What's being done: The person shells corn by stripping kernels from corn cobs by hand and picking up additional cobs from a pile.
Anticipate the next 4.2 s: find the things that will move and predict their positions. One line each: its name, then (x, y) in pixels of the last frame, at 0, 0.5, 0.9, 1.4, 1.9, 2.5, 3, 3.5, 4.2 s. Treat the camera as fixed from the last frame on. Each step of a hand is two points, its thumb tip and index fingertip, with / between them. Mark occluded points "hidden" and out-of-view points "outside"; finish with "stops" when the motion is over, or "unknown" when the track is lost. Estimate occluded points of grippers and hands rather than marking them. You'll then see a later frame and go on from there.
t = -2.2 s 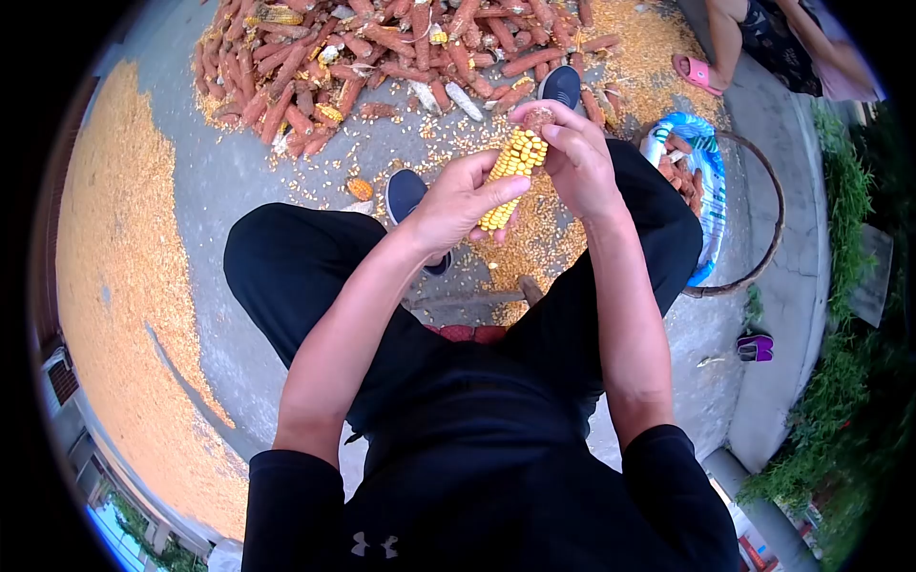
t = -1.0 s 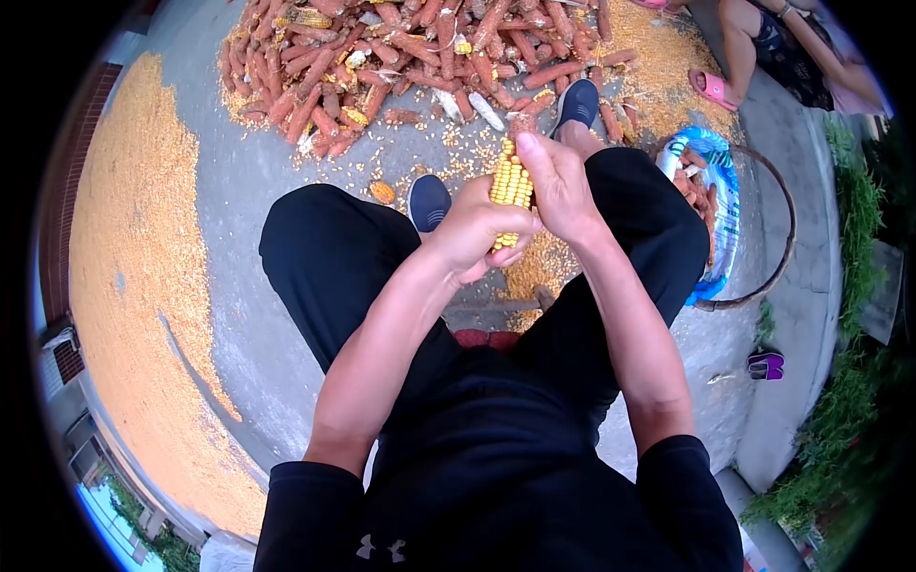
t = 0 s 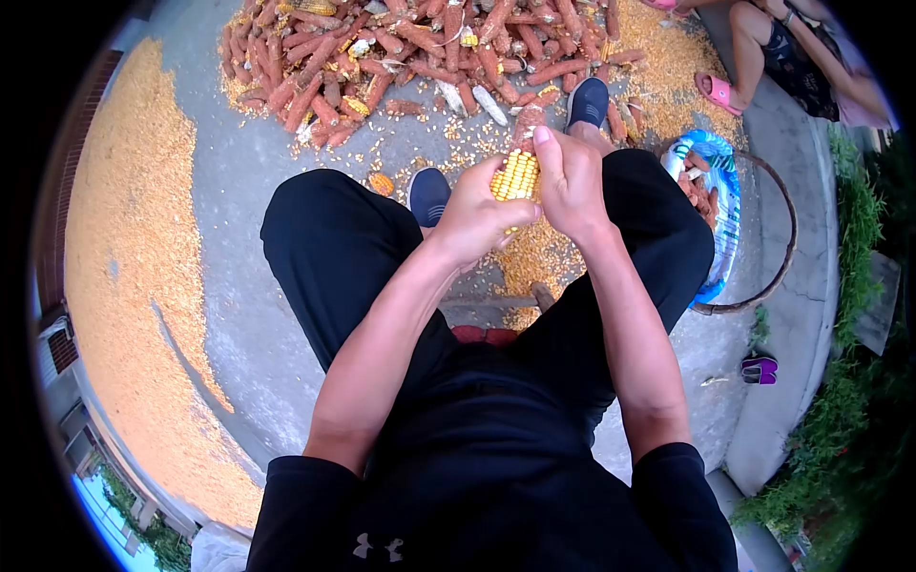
partly shelled red corn cob: (520, 163) (518, 160) (516, 163) (528, 170) (530, 158) (538, 171) (531, 169) (518, 157) (506, 158)
left hand: (537, 211)/(535, 184) (539, 204)/(532, 174) (541, 198)/(532, 159) (543, 201)/(538, 183) (525, 159)/(535, 185) (520, 159)/(546, 198) (506, 153)/(541, 189) (490, 140)/(525, 174) (483, 140)/(518, 167)
right hand: (541, 128)/(542, 158) (540, 128)/(540, 149) (521, 140)/(515, 153) (534, 129)/(524, 150) (560, 120)/(532, 148) (567, 121)/(535, 153) (555, 126)/(536, 151) (535, 130)/(521, 158) (519, 149)/(516, 171)

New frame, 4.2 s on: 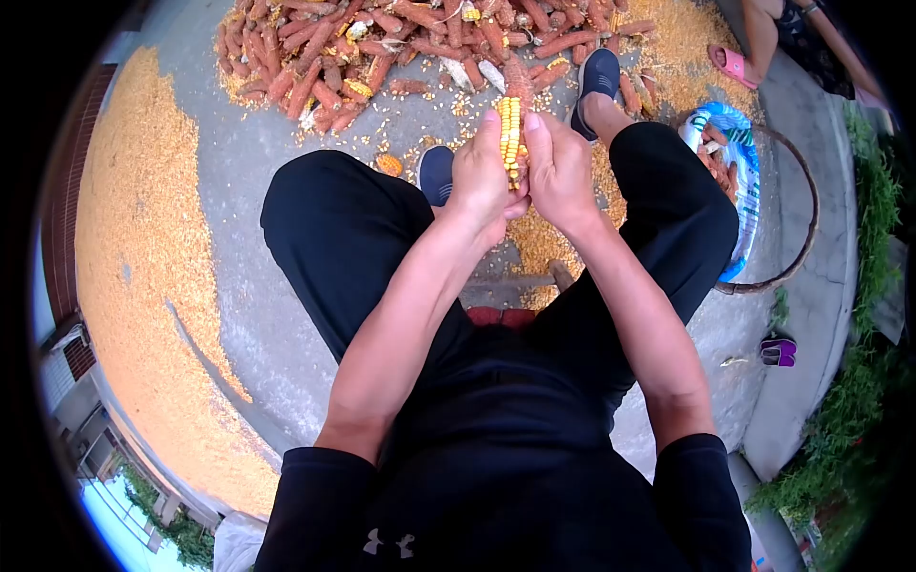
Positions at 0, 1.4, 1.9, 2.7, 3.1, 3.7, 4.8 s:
partly shelled red corn cob: (514, 129) (519, 116) (520, 131) (505, 130) (499, 124) (478, 118) (480, 141)
left hand: (488, 111)/(528, 139) (508, 109)/(534, 125) (491, 111)/(538, 146) (478, 115)/(515, 144) (472, 110)/(512, 136) (457, 100)/(498, 122) (467, 86)/(475, 103)
right hand: (527, 119)/(525, 142) (546, 110)/(526, 119) (546, 113)/(529, 128) (518, 159)/(537, 164) (521, 158)/(530, 160) (525, 149)/(533, 150) (485, 168)/(515, 162)

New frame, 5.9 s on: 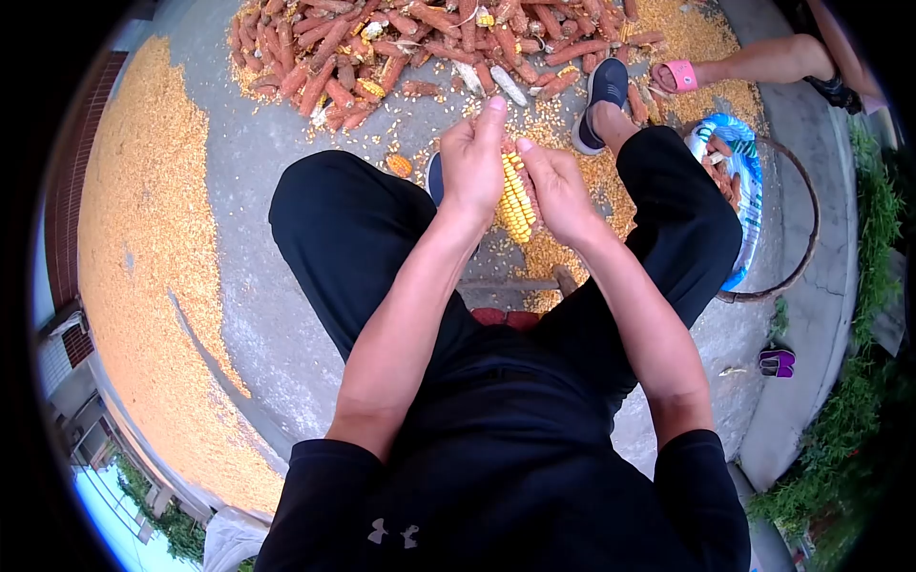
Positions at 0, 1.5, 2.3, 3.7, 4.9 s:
left hand: (495, 102)/(505, 136) (499, 106)/(496, 136) (502, 112)/(499, 138) (479, 103)/(480, 127) (496, 105)/(502, 143)
right hand: (524, 141)/(503, 169) (517, 159)/(509, 196) (513, 147)/(506, 181) (520, 145)/(507, 174) (518, 154)/(517, 180)

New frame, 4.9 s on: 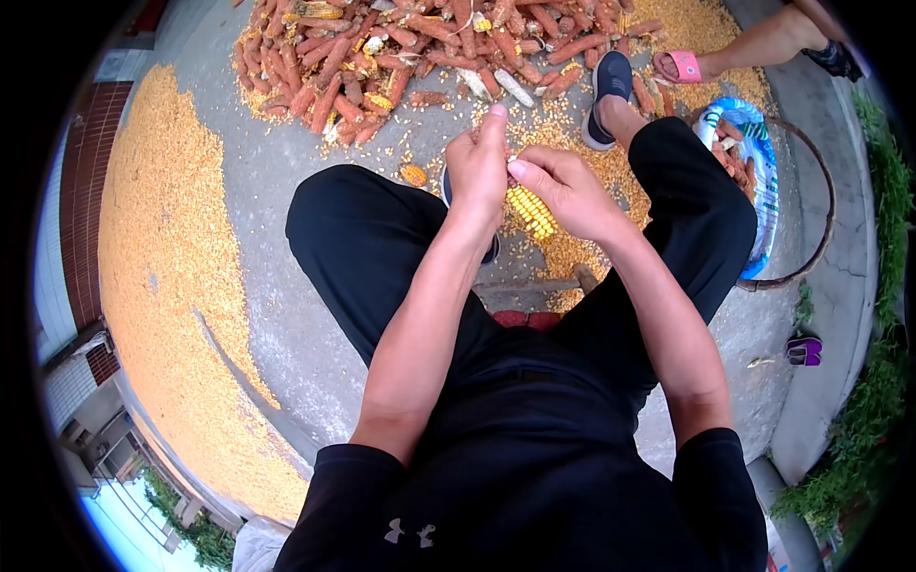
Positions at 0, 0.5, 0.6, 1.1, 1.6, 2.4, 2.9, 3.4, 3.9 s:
partly shelled red corn cob: (515, 192) (516, 187) (515, 182) (522, 187) (517, 193) (518, 189) (508, 172) (507, 184) (519, 184)
left hand: (494, 109)/(504, 146) (487, 107)/(501, 139) (484, 105)/(498, 136) (499, 108)/(510, 142) (499, 110)/(507, 145) (501, 110)/(507, 138) (482, 110)/(486, 136) (471, 112)/(472, 138) (488, 113)/(489, 134)
right hand: (518, 155)/(521, 181) (521, 156)/(524, 182) (524, 158)/(522, 182) (527, 163)/(531, 177) (527, 172)/(527, 174) (527, 169)/(524, 174) (526, 202)/(537, 174) (525, 169)/(517, 198) (542, 156)/(539, 186)

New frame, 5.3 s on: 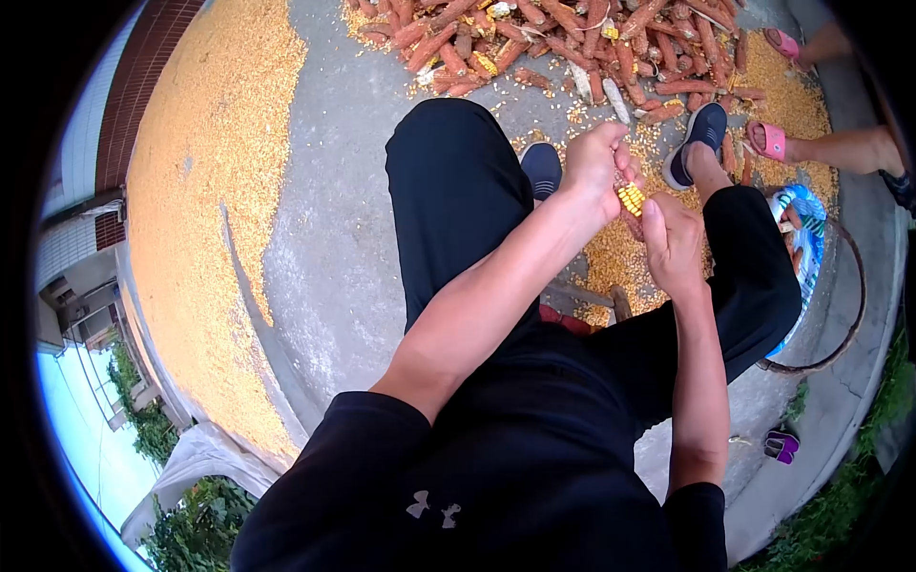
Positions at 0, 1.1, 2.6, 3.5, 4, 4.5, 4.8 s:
partly shelled red corn cob: (625, 187) (628, 201) (635, 203) (631, 215) (632, 205) (625, 201) (625, 211)
left hand: (622, 126)/(614, 142) (637, 141)/(627, 154) (639, 126)/(636, 146) (649, 135)/(643, 156) (637, 126)/(634, 146) (640, 153)/(631, 151) (639, 140)/(627, 149)
right hand: (648, 200)/(648, 224) (636, 201)/(629, 226) (661, 181)/(636, 201) (645, 209)/(634, 212) (649, 222)/(654, 218) (639, 218)/(653, 224) (645, 197)/(642, 215)

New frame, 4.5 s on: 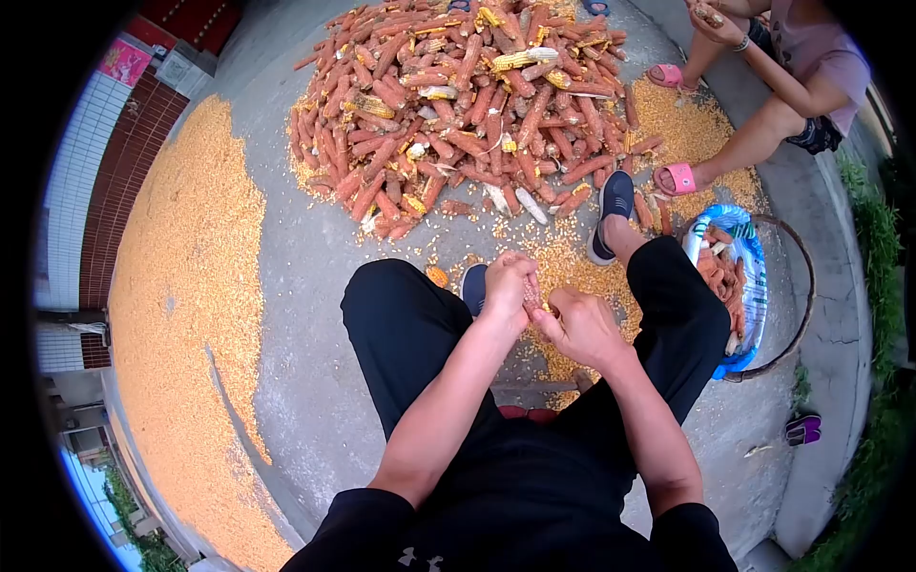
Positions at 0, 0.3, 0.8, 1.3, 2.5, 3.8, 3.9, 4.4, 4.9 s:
partly shelled red corn cob: (532, 303) (533, 312) (528, 297) (533, 301) (535, 290) (526, 293) stops
left hand: (537, 258)/(529, 260) (531, 250)/(523, 262) (515, 237)/(511, 249) (528, 247)/(519, 251) (527, 260)/(522, 264) (493, 242)/(491, 251) (492, 241)/(489, 251) stops
right hand: (543, 314)/(560, 313) (542, 296)/(548, 310) (542, 317)/(554, 308) (536, 319)/(548, 303) (542, 299)/(552, 300) (558, 298)/(555, 297) (560, 295)/(558, 294) (545, 306)/(555, 300) (548, 301)/(556, 294)

